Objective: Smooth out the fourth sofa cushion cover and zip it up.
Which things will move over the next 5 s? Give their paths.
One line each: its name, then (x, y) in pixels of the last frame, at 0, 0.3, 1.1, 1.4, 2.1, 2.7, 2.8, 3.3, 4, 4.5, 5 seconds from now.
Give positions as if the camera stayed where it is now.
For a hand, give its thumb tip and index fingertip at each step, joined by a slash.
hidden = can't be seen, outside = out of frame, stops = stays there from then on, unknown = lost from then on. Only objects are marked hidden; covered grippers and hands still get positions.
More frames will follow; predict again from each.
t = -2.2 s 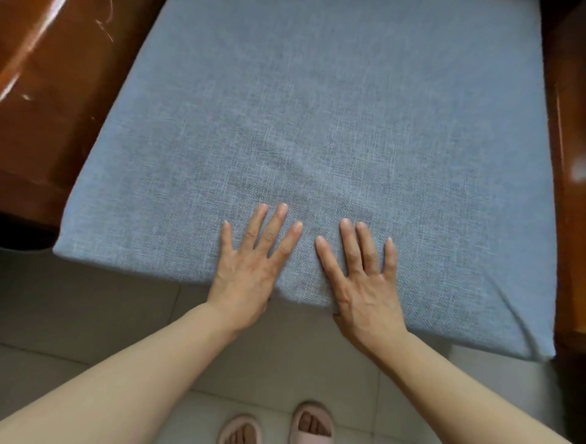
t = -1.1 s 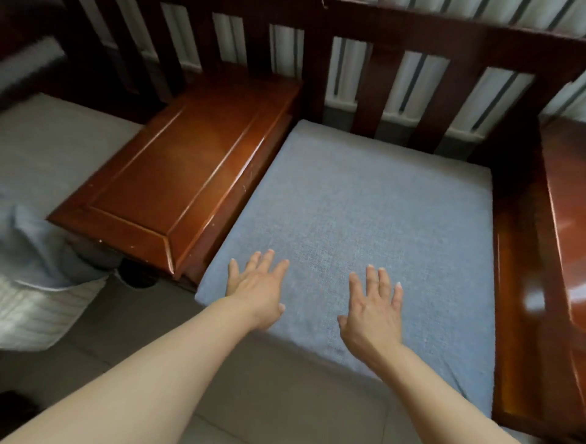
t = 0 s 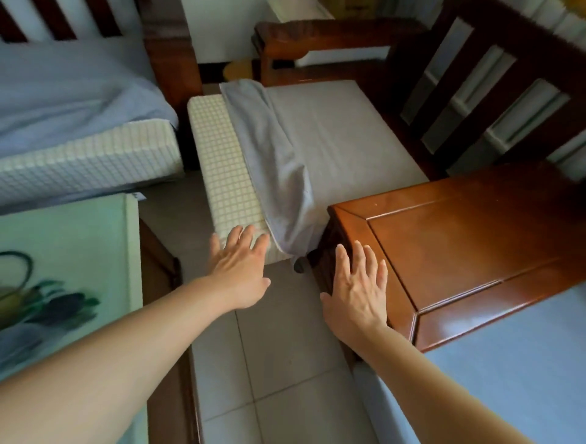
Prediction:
grey fabric cushion cover: (316, 151) (316, 151) (316, 151) (314, 168) (317, 162) (316, 163) (313, 161) (311, 151) (312, 148) (311, 148) (305, 145)
left hand: (270, 271)/(266, 226) (254, 243)/(249, 205) (247, 228)/(265, 206) (257, 211)/(270, 204) (256, 190)/(278, 175) (280, 163)/(297, 146) (283, 165)/(304, 145) (284, 168)/(307, 143) (283, 169)/(307, 144) (274, 162)/(303, 148) (262, 173)/(286, 163)
right hand: (324, 280)/(344, 233) (294, 237)/(308, 197) (264, 240)/(277, 223) (275, 217)/(272, 223) (268, 203)/(286, 180) (281, 177)/(306, 159) (284, 172)/(307, 155) (284, 171)/(311, 147) (287, 170)/(315, 147) (291, 171)/(310, 162) (261, 185)/(283, 178)

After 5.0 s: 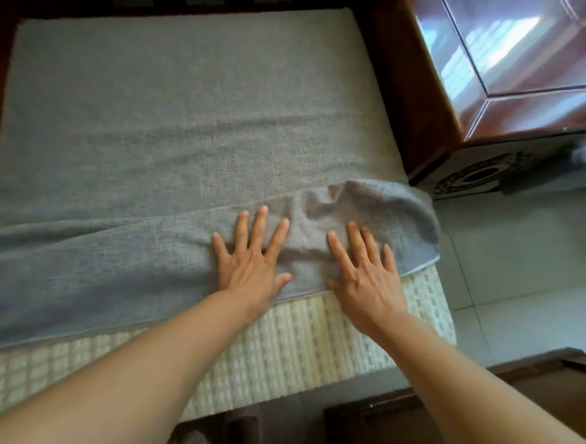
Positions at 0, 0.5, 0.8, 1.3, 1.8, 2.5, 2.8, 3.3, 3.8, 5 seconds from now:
grey fabric cushion cover: (211, 169) (260, 202) (289, 221) (316, 304) (305, 321) (327, 320) (306, 314) (246, 320) (227, 333) (202, 290)
cream checked sofa cushion: (220, 238) (220, 238) (220, 238) (220, 238) (220, 238) (220, 238) (220, 238) (220, 238) (220, 238) (194, 272)
left hand: (292, 266)/(286, 213) (327, 287)/(339, 278) (346, 289)/(355, 292) (396, 384)/(397, 383) (368, 383)/(372, 391) (379, 385)/(378, 392) (368, 396)/(367, 402) (249, 426)/(254, 429) (217, 436)/(213, 421) (173, 395)/(209, 375)
right hand: (329, 271)/(336, 224) (409, 281)/(399, 268) (415, 288)/(408, 291) (458, 354)/(455, 355) (473, 355)/(467, 357) (455, 368)/(459, 377) (430, 369)/(428, 368) (307, 407)/(283, 369) (274, 395)/(267, 361) (265, 410)/(232, 388)

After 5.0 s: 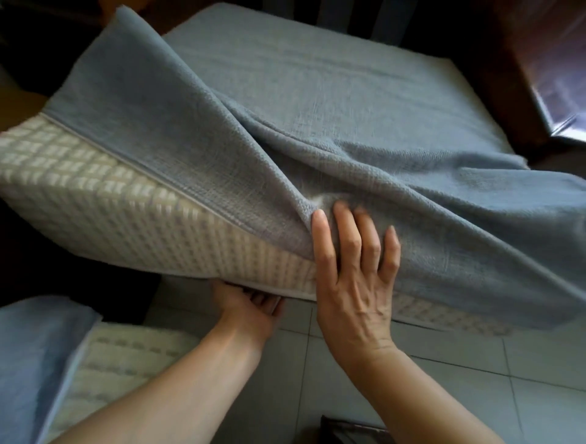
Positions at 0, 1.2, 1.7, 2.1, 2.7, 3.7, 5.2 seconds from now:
grey fabric cushion cover: (316, 151) outside outside outside outside outside outside
cream checked sofa cushion: (256, 211) (325, 11) outside outside outside outside outside
left hand: (229, 266)/(263, 266) outside outside outside outside outside outside
right hand: (343, 252)/(330, 210) outside outside outside outside outside outside

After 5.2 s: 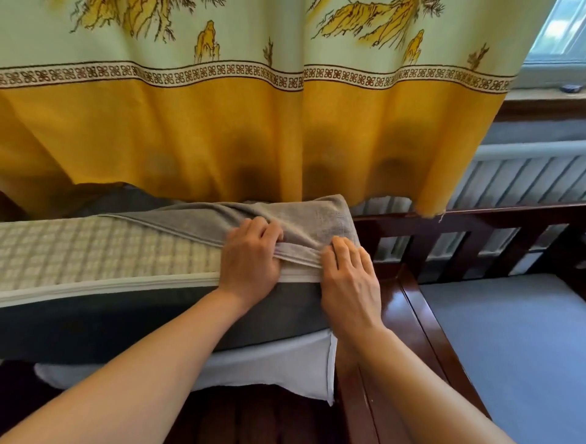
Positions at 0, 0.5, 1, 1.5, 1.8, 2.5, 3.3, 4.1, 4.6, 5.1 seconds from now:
grey fabric cushion cover: (238, 233) (236, 230) (182, 226) (163, 217) (156, 223) (99, 221) (30, 229) (17, 277) (78, 272) (93, 265)
cream checked sofa cushion: (156, 279) (131, 280) (102, 280) (139, 275) (145, 279) (137, 282) (173, 315) stops
left hand: (273, 249)/(276, 243) (128, 226)/(124, 206) (97, 215)/(107, 226) (45, 211)/(50, 223) (30, 225)/(28, 225) (13, 213)/(9, 225) outside outside (1, 305)/(16, 253) (49, 310)/(58, 249)
right hand: (335, 269)/(330, 258) (153, 258)/(174, 218) (82, 236)/(116, 204) (92, 241)/(115, 214) (81, 248)/(88, 228) outside/(24, 214) (4, 241)/(19, 227) outside (69, 305)/(47, 289) (140, 287)/(122, 277)

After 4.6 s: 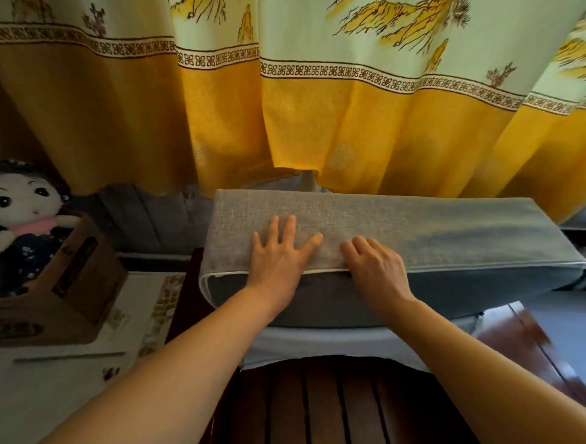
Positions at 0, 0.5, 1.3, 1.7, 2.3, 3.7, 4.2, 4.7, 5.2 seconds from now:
grey fabric cushion cover: (385, 247) (379, 243) (441, 242) (444, 244) (443, 254) (507, 278) (509, 272) (498, 263) (525, 275)
left hand: (295, 269)/(318, 225) (339, 277)/(347, 226) (523, 269)/(549, 237) (526, 276)/(558, 252) (520, 331)/(509, 322) outside outside/(584, 304) outside/(585, 274) (585, 269)/(582, 269)
right hand: (350, 274)/(350, 259) (416, 266)/(415, 255) outside outside (524, 316)/(530, 307) (545, 309)/(547, 315) (563, 308)/(571, 313) (542, 315)/(540, 315) (509, 326)/(507, 321)

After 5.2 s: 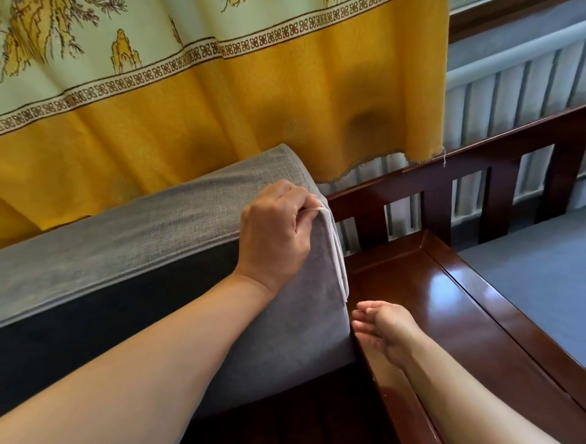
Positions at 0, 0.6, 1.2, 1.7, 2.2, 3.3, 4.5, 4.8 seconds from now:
grey fabric cushion cover: (179, 256) (182, 253) (184, 252) (185, 254) (178, 250) (188, 252) (142, 256) (137, 261)
left hand: (314, 207)/(313, 208) (317, 208)/(315, 209) (318, 207)/(314, 208) (317, 207)/(311, 209) (317, 208)/(312, 211) (316, 211)/(311, 213) (286, 240)/(280, 232) (286, 221)/(280, 222)
right hand: (369, 312)/(355, 307) (339, 294)/(340, 302) (344, 304)/(344, 309) (343, 268)/(348, 284) (346, 269)/(352, 271) (346, 282)/(350, 283) (352, 222)/(330, 214) (346, 217)/(320, 214)

